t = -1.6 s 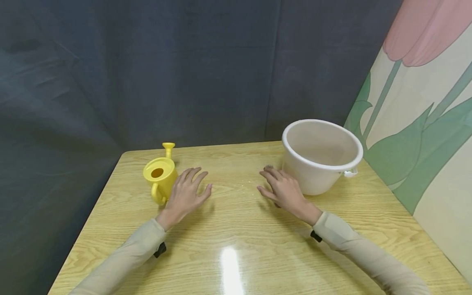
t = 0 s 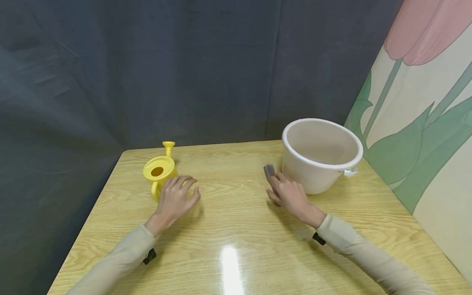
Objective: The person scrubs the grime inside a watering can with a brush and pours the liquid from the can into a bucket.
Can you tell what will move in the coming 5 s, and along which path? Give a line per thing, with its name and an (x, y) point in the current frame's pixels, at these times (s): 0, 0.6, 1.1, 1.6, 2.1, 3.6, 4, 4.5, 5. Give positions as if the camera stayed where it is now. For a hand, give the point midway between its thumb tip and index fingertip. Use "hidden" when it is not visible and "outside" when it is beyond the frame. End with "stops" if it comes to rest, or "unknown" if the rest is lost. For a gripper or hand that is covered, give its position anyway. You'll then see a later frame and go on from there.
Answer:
left hand: (202, 185) (195, 184) (191, 183) (185, 184) (181, 183) (163, 185) (163, 186) (161, 186) (159, 188)
right hand: (275, 188) (279, 189) (280, 192) (282, 195) (283, 196) (284, 199) stops

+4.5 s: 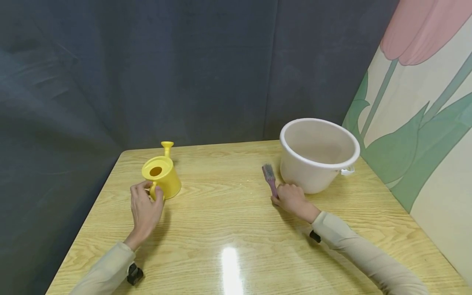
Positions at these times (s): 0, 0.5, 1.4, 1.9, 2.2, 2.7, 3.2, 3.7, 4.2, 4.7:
right hand: (282, 198) (282, 199) (281, 197) (281, 196) (282, 194) (283, 189) (284, 188) stops

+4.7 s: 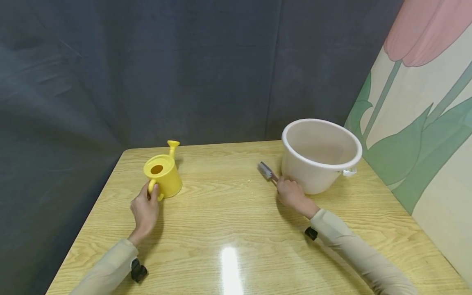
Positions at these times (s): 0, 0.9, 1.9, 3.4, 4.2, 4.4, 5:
yellow watering can: (164, 174) (166, 173) (167, 169) (183, 167) (197, 166) (200, 166) (204, 166)
left hand: (159, 183) (159, 181) (159, 175) (175, 170) (190, 167) (193, 167) (197, 167)

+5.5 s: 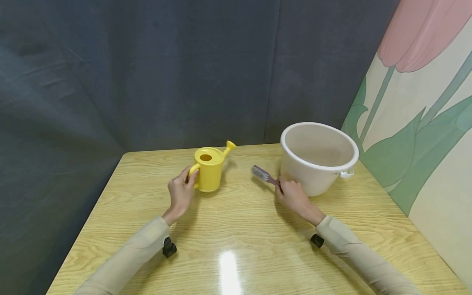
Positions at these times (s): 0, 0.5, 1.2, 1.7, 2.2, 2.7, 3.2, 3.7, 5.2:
yellow watering can: (209, 169) (212, 169) (219, 169) (223, 169) (227, 171) (227, 171) (229, 172) (229, 172) (233, 173)
purple-handled scrub brush: (274, 181) (273, 182) (274, 182) (274, 182) (274, 182) (274, 183) (273, 183) (273, 181) (263, 167)
left hand: (202, 169) (205, 170) (213, 169) (217, 170) (221, 171) (222, 174) (223, 176) stops
right hand: (283, 187) (283, 187) (283, 187) (284, 187) (283, 188) (283, 188) (283, 188) (283, 187) (274, 172)

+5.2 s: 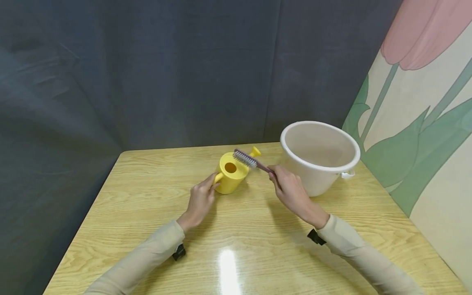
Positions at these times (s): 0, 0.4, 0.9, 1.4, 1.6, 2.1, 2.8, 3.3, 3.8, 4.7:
purple-handled scrub brush: (263, 167) (259, 168) (257, 168) (256, 167) (256, 166) (253, 164) (248, 162) (242, 164) (239, 168) (239, 169)
right hand: (274, 172) (271, 171) (268, 169) (265, 167) (265, 166) (260, 162) (253, 160) (245, 164) stops

